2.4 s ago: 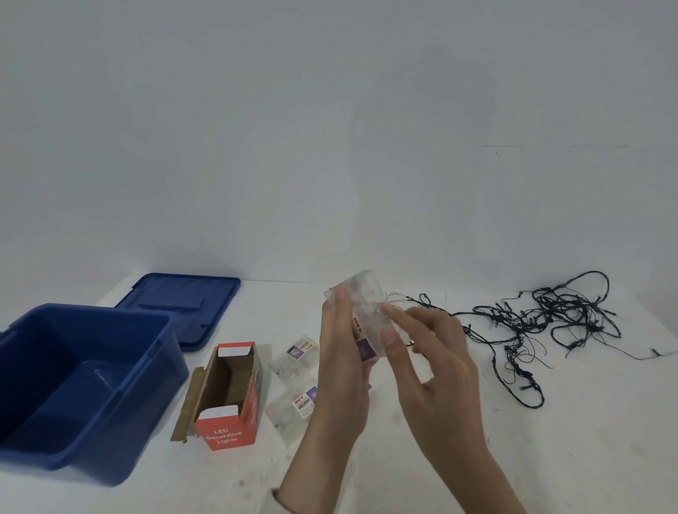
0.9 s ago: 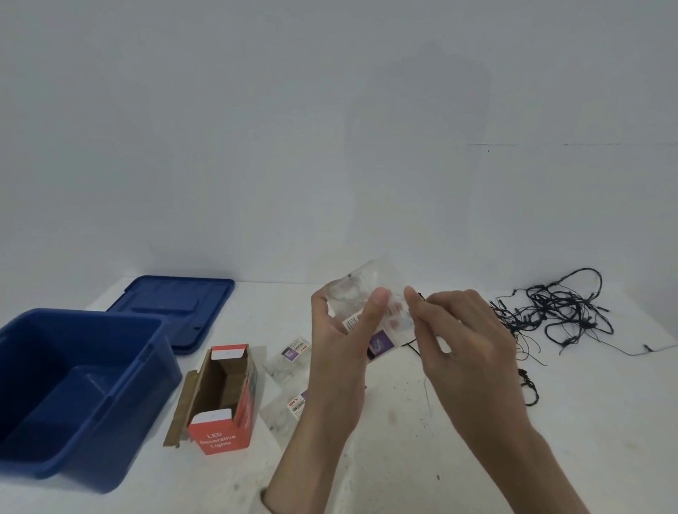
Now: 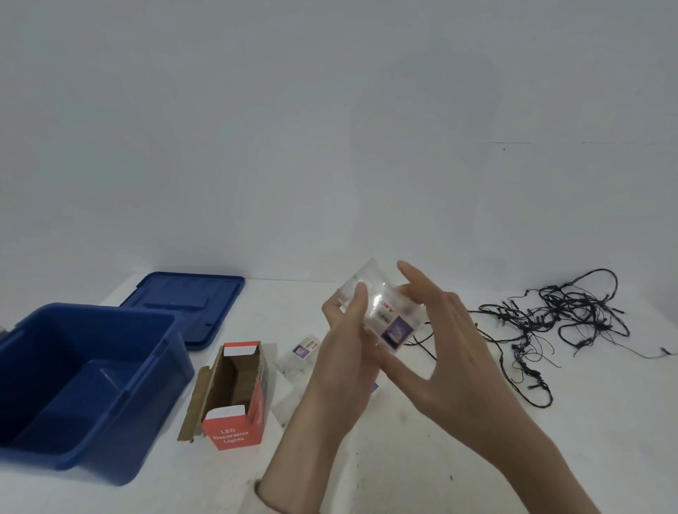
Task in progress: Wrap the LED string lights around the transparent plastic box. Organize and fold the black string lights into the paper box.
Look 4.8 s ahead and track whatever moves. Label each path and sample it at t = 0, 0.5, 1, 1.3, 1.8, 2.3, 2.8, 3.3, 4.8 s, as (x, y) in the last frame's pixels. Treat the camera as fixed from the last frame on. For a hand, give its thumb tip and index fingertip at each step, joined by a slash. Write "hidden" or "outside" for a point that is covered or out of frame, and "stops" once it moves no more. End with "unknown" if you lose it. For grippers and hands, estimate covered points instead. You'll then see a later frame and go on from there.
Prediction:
small transparent plastic box: (379, 307) (385, 331) (346, 306) (303, 294) (312, 297) (300, 312) hidden hidden hidden
black string lights with few bulbs: (422, 341) (422, 341) (422, 341) (422, 341) (422, 341) (456, 287) (545, 258) outside outside
left hand: (368, 278)/(375, 273) (384, 360)/(383, 305) (347, 328)/(343, 279) (306, 307)/(293, 284) (324, 306)/(302, 282) (434, 334)/(433, 303) (508, 174)/(515, 192) (660, 35)/(647, 63) (625, 130)/(608, 156)
right hand: (374, 351)/(390, 265) (400, 358)/(394, 279) (373, 360)/(377, 279) (376, 371)/(370, 320) (396, 357)/(389, 327) (452, 336)/(452, 336) outside outside outside

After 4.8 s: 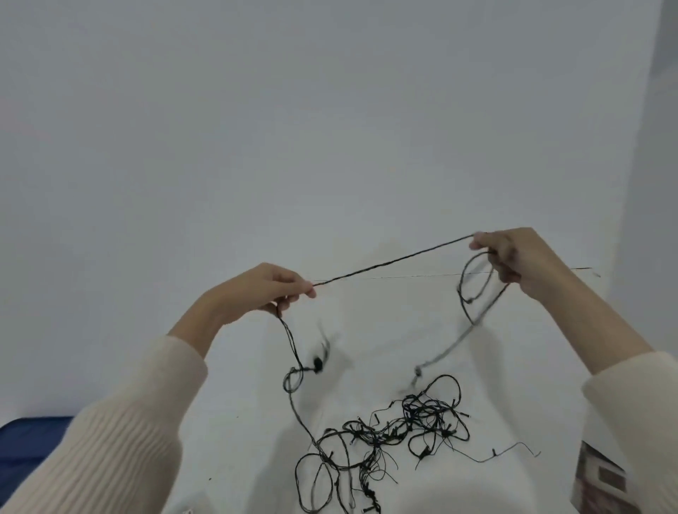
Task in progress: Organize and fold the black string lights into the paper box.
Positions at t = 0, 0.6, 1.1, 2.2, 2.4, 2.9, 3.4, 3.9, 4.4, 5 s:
black string lights with few bulbs: (366, 271) (380, 263) (382, 259) (387, 264) (383, 312) (409, 283) (402, 272) (413, 241) (352, 341) (301, 342)
left hand: (313, 286)/(315, 300) (335, 291)/(334, 306) (300, 263)/(304, 278) (312, 289)/(311, 307) (370, 250)/(367, 268) (353, 264)/(354, 280) (325, 272)/(330, 290) (341, 282)/(336, 300) (339, 275)/(343, 286) (281, 281)/(288, 291)
right hand: (474, 239)/(468, 252) (449, 221)/(451, 236) (482, 252)/(478, 265) (465, 240)/(461, 252) (391, 253)/(387, 246) (420, 254)/(422, 237) (466, 232)/(471, 246) (474, 200)/(479, 214) (426, 283)/(413, 267) (441, 313)/(439, 334)

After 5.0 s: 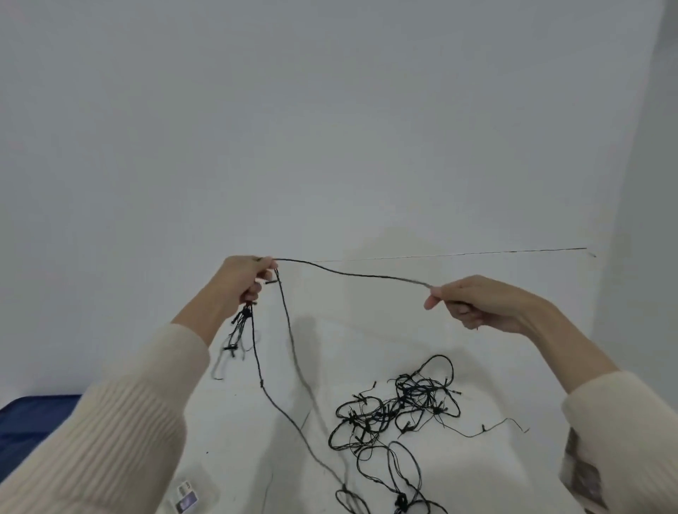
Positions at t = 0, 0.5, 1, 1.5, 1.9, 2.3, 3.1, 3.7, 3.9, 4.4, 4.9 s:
black string lights with few bulbs: (288, 318) (326, 335) (319, 250) (370, 266) (355, 259) (364, 228) (334, 246) (322, 333) (306, 342) (336, 337) (311, 331)
left hand: (271, 261)/(278, 270) (358, 265)/(359, 274) (260, 171)/(267, 182) (286, 287)/(283, 293) (341, 164)/(349, 175) (383, 254)/(380, 263) (309, 264)/(306, 274) (340, 240)/(343, 250) (327, 271)/(323, 276) (370, 283)/(360, 278) (338, 296)/(332, 317)
right hand: (429, 291)/(428, 311) (319, 308)/(323, 333) (381, 365)/(376, 369) (384, 146)/(354, 140) (376, 154)/(370, 157) (363, 64)/(363, 82) (495, 165)/(496, 169) (334, 280)/(318, 252) (323, 272)/(326, 278) (329, 257)/(326, 260) (402, 322)/(397, 322)

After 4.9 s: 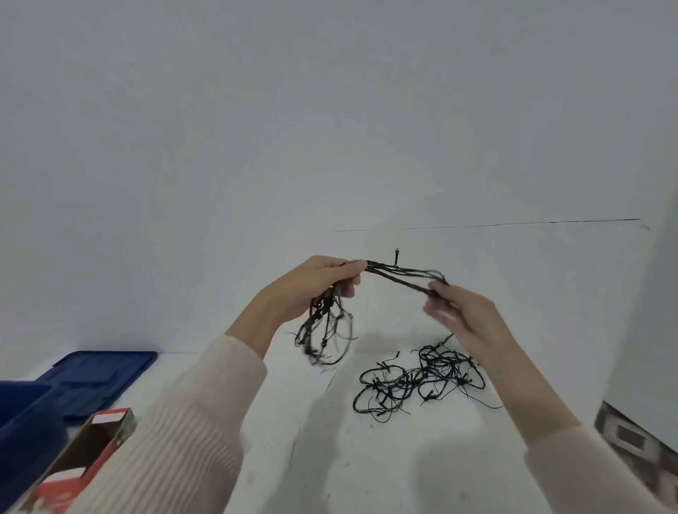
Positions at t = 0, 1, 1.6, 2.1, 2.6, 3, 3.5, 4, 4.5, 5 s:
black string lights with few bulbs: (339, 297) (241, 339) (90, 334) (17, 381) (9, 379) (49, 333) (240, 332) (284, 376) (268, 374) (292, 373)
red paper LED lights box: (83, 461) (83, 461) (83, 461) (83, 461) (83, 461) (109, 388) (265, 379) (277, 383) (275, 379) (280, 375)
left hand: (367, 262)/(360, 282) (232, 298)/(228, 319) (140, 320)/(130, 299) (76, 368)/(105, 369) (77, 361)/(59, 370) (124, 322)/(110, 329) (301, 335)/(300, 336) (295, 401)/(298, 404) (268, 374)/(284, 385) (284, 372)/(289, 374)
right hand: (431, 290)/(426, 290) (245, 366)/(241, 368) (133, 345)/(107, 339) (71, 376)/(89, 365) (123, 429)/(101, 428) (143, 386)/(144, 377) (294, 388)/(303, 383) (294, 384)/(291, 381) (280, 386)/(285, 397) (352, 356)/(336, 361)

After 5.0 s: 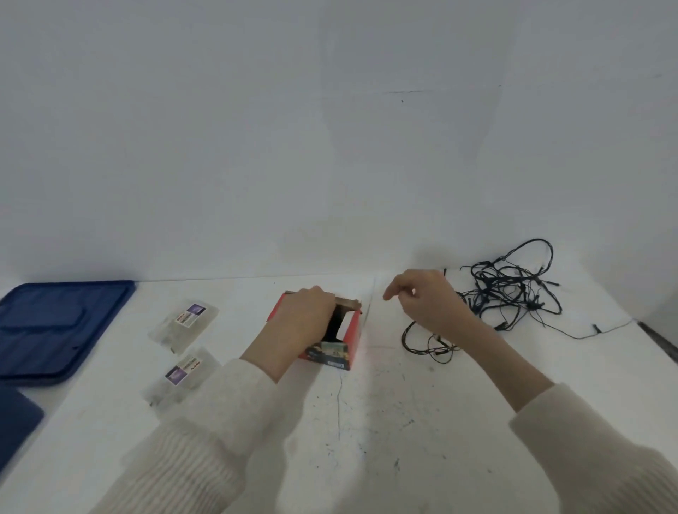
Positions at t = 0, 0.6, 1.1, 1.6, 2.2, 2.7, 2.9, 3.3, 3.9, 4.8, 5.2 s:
black string lights with few bulbs: (335, 323) (281, 303) (294, 309) (324, 321) stops
black string lights with many bulbs: (498, 297) (471, 303) (490, 264) (484, 235) (463, 254) (410, 245) (422, 231) (458, 195) (444, 183) (488, 217) (445, 234)
red paper LED lights box: (321, 331) (301, 314) hidden hidden hidden hidden hidden hidden hidden hidden hidden
left hand: (314, 313)/(319, 312) (334, 298)/(337, 276) (462, 147)/(470, 155) (573, 165)/(564, 146) outside/(631, 18) (449, 147)/(448, 155) (553, 32)/(529, 58) outside/(648, 48) outside (603, 162)/(594, 177) outside/(644, 0)
right hand: (408, 289)/(384, 296) (436, 309)/(431, 305) (633, 59)/(608, 83) outside (602, 76)/(581, 12) outside outside outside outside outside outside

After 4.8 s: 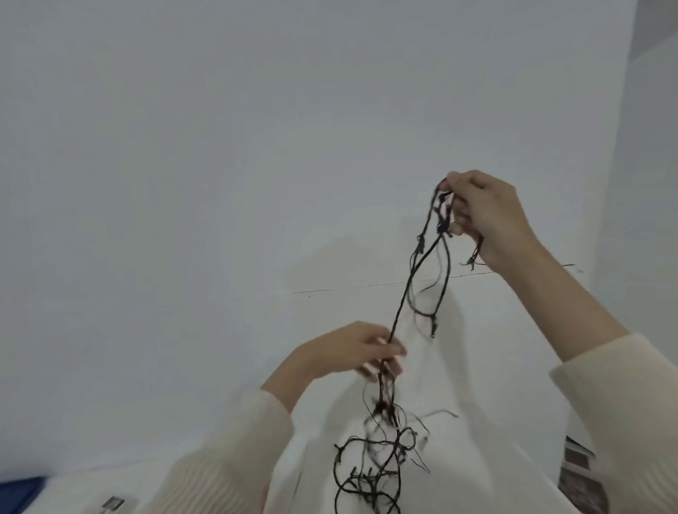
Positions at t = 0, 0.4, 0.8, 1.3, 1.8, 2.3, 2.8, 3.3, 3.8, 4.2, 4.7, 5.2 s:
black string lights with many bulbs: (390, 371) (360, 389) (353, 359) (359, 365) (355, 370) (365, 394) (370, 384) (372, 372) (364, 382) (390, 384) (377, 384) (361, 393)
left hand: (403, 344)/(406, 351) (388, 270)/(388, 275) (344, 363)/(343, 378) (371, 286)/(366, 291) (365, 254)/(369, 267) (348, 347)/(349, 352) (312, 292)/(314, 296) (325, 333)/(324, 347) (350, 273)/(343, 281) (331, 275)/(339, 295) (320, 310)/(331, 309) (341, 255)/(344, 264)
right hand: (448, 175)/(442, 192) (385, 278)/(385, 267) (462, 200)/(464, 217) (399, 223)/(414, 241) (380, 262)/(379, 244) (411, 228)/(411, 248) (404, 248)/(408, 246) (424, 200)/(422, 217) (370, 244)/(380, 263) (372, 263)/(375, 239) (395, 227)/(394, 244) (352, 257)/(359, 279)

